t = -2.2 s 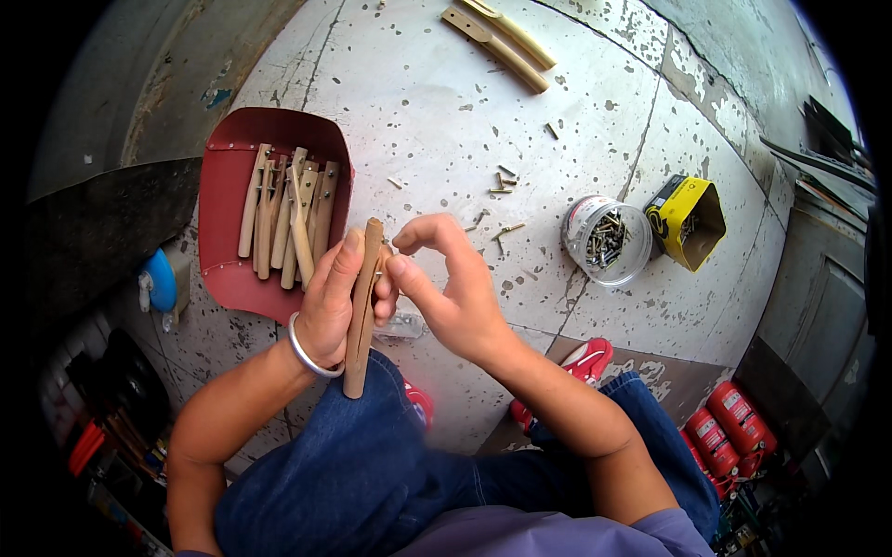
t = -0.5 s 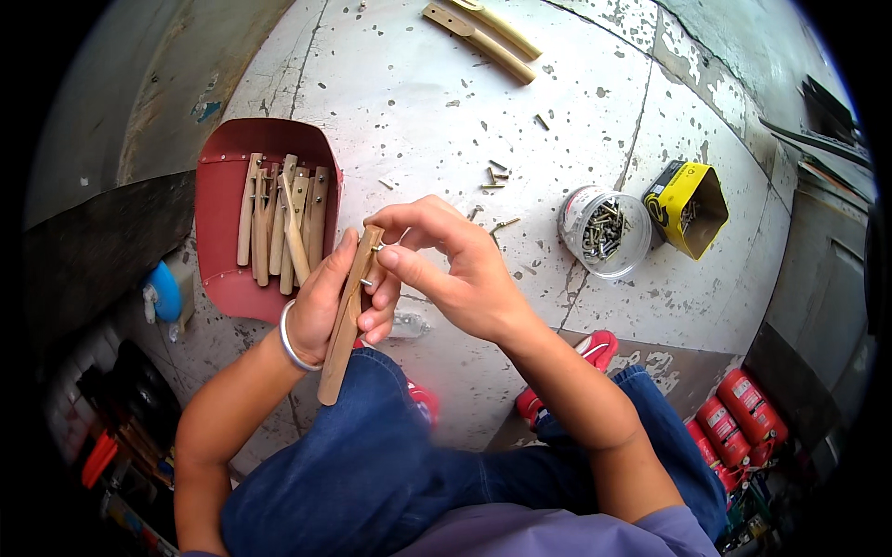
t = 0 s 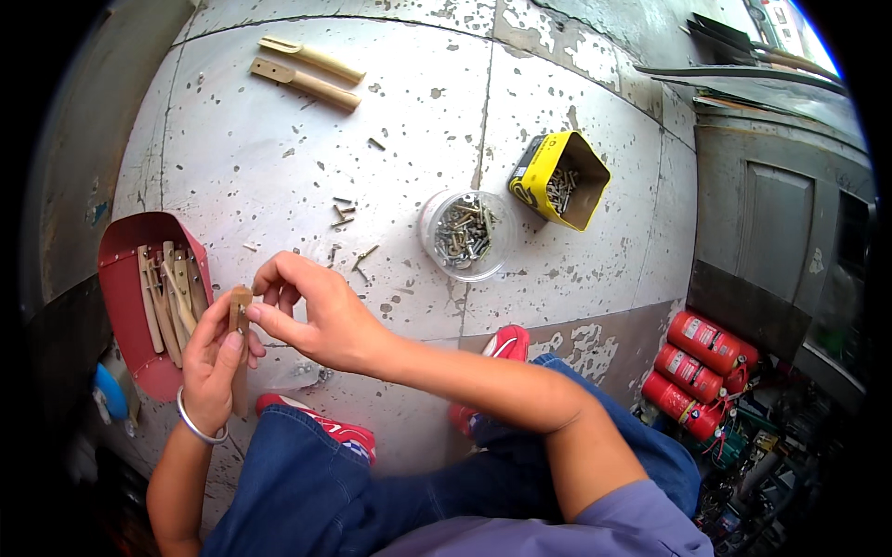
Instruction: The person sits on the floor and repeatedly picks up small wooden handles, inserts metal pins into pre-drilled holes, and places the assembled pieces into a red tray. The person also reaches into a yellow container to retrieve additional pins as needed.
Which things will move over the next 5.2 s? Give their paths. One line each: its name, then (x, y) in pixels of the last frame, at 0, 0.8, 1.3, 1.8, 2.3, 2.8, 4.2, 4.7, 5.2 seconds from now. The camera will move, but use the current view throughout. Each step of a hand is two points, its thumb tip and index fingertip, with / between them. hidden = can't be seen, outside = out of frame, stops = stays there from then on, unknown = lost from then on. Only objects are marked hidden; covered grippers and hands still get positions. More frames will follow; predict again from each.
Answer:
wooden handle with bolts: (240, 348) (259, 369) (261, 371) (259, 376) (260, 377) (261, 380) (267, 391) (255, 378) (247, 368)
small silver bolt: hidden hidden hidden hidden hidden hidden (326, 370) (295, 360) (292, 355)
left hand: (235, 337)/(236, 291) (258, 355)/(262, 312) (261, 355)/(263, 313) (260, 359)/(258, 317) (260, 361)/(262, 319) (263, 364)/(264, 323) (317, 391)/(312, 353) (292, 368)/(289, 359) (285, 360)/(284, 354)
right hand: (262, 310)/(273, 293) (473, 253)/(458, 239) (465, 248)/(449, 232) (481, 250)/(480, 247) (479, 247)/(469, 238) (475, 227)/(468, 223) (345, 371)/(339, 359) (301, 359)/(310, 357) (297, 350)/(300, 354)

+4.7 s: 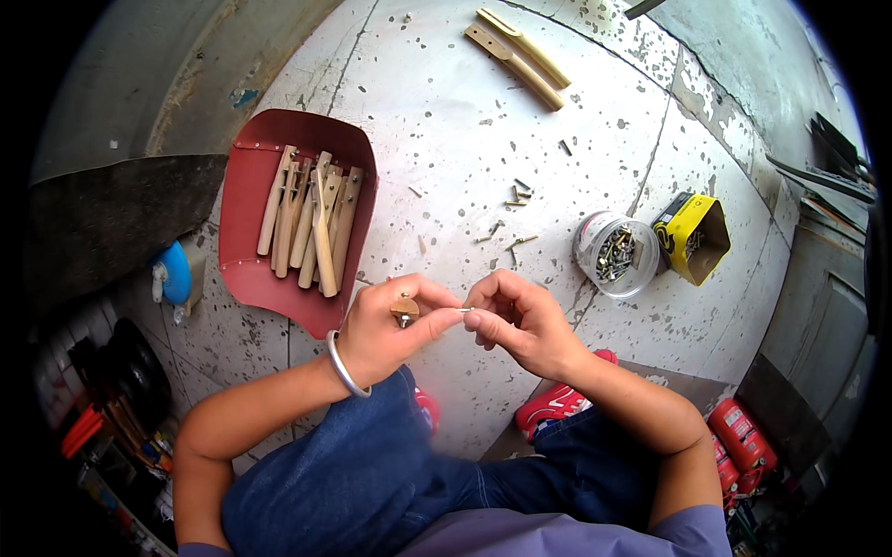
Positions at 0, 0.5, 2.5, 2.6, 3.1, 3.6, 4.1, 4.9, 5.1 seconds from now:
small silver bolt: (461, 309) (457, 306) (486, 245) stops
left hand: (453, 315)/(450, 307) (446, 306)/(442, 300) (438, 307)/(433, 307) (438, 308)/(433, 306) (427, 301)/(440, 282) (411, 279)/(427, 254) (395, 283)/(424, 256) stops
right hand: (472, 309)/(473, 312) (465, 300)/(460, 305) (443, 322)/(443, 321) (442, 323)/(441, 322) (512, 240)/(515, 232) (461, 268)/(454, 261) (461, 268)/(457, 257) (434, 293)/(428, 286) (429, 296)/(425, 290)

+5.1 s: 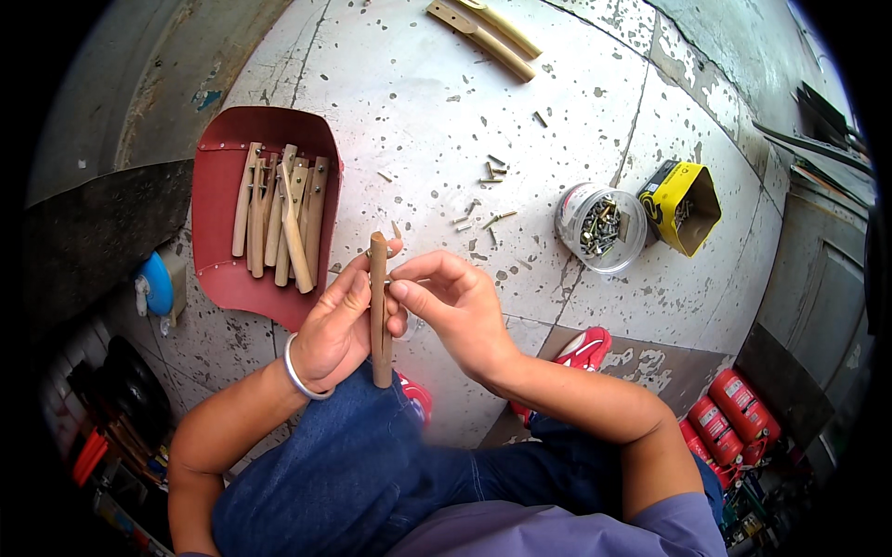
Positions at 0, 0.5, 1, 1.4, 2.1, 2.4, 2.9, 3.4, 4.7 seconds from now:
wooden handle with bolts: (381, 311) (371, 314) (361, 310) (365, 309) (379, 301) (377, 298) (380, 299) (380, 300) (343, 263)
left hand: (362, 273)/(395, 244) (353, 275)/(385, 251) (344, 268)/(372, 241) (349, 272)/(375, 245) (362, 260)/(401, 243) (365, 261)/(400, 240) (370, 268)/(408, 243) (368, 263)/(406, 238) (323, 219)/(356, 190)
right hand: (400, 285)/(396, 279) (389, 296)/(389, 281) (391, 285)/(392, 285) (389, 291)/(387, 291) (402, 279)/(403, 271) (397, 282)/(398, 271) (406, 284)/(404, 272) (406, 284)/(410, 265) (464, 209)/(465, 206)

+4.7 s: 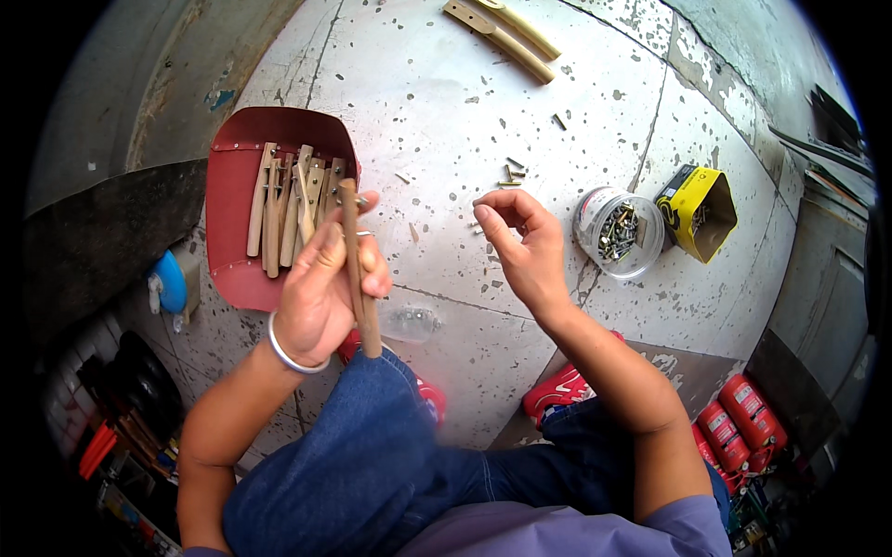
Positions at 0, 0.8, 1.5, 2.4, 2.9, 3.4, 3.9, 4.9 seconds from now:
wooden handle with bolts: (358, 270) (266, 254) (257, 312) (343, 251) (362, 260) (365, 259) (366, 259) (374, 261)
red scoop-shaped tray: (279, 207) (243, 240) (237, 276) stops
small metal nut: hidden hidden hidden (349, 215) (377, 226) stops
left hand: (337, 226)/(371, 196) (229, 220)/(257, 200) (226, 291)/(246, 265) (316, 217)/(344, 210) (341, 223)/(366, 219) (345, 218)/(369, 212) (344, 216)/(368, 217) (355, 215)/(377, 220)
right hand: (481, 213)/(482, 210) (312, 267)/(322, 205) (343, 179)/(338, 171) (356, 214)/(357, 209) (384, 230)/(388, 222) (423, 230)/(393, 212) (425, 246)/(384, 220) (435, 230)/(397, 206)

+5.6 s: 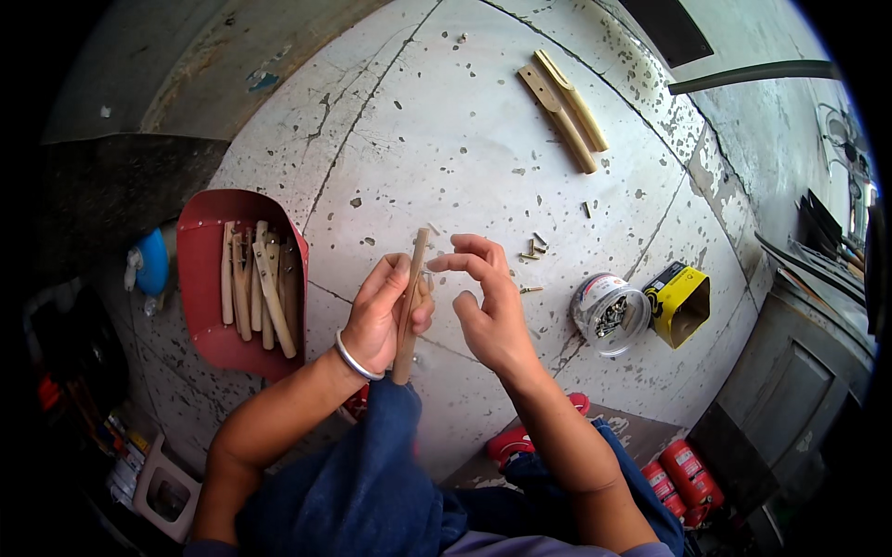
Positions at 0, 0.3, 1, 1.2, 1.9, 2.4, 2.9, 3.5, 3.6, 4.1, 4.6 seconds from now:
wooden handle with bolts: (410, 306) (409, 312) (409, 313) (409, 314) (409, 316) (402, 328) (387, 338) (384, 351) stops
small metal nut: (424, 274) (423, 278) (428, 287) (428, 287) hidden hidden hidden (402, 331) (398, 330) (404, 331) hidden
left hand: (397, 260)/(418, 268) (396, 265)/(415, 270) (409, 268)/(425, 248) (410, 271)/(425, 252) (399, 259)/(425, 270) (407, 264)/(423, 285) (382, 276)/(397, 298) (389, 297)/(402, 315) (385, 297)/(400, 314) (393, 298)/(402, 314) (395, 294)/(406, 309)
right hand: (464, 302)/(437, 274) (460, 300)/(435, 274) (442, 268)/(450, 257) (443, 268)/(450, 259) (444, 276)/(451, 266) (436, 287)/(441, 280) (415, 296)/(413, 298) (408, 310)/(409, 314) (410, 311)/(410, 313) (412, 312)/(420, 306) (424, 304)/(424, 304)

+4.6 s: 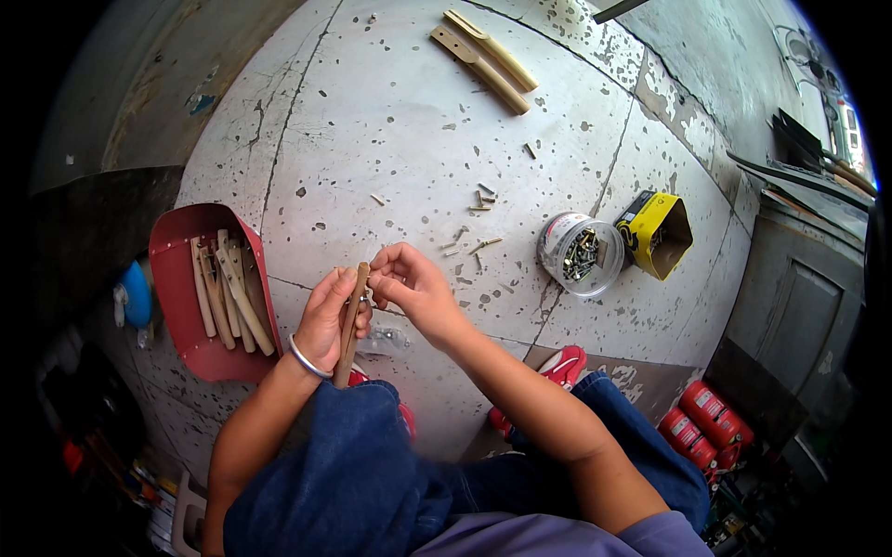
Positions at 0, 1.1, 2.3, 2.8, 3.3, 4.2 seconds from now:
small metal bolt: hidden hidden hidden hidden (568, 253) (473, 247)
left hand: (346, 268)/(362, 282) (327, 267)/(341, 296) (320, 266)/(342, 285) (319, 275)/(338, 298) (320, 278)/(344, 296) (341, 279)/(360, 300)
right hand: (374, 272)/(376, 272) (459, 234)/(466, 229) (562, 264)/(560, 259) (568, 261)/(568, 249) (582, 264)/(573, 258) (511, 288)/(502, 281)

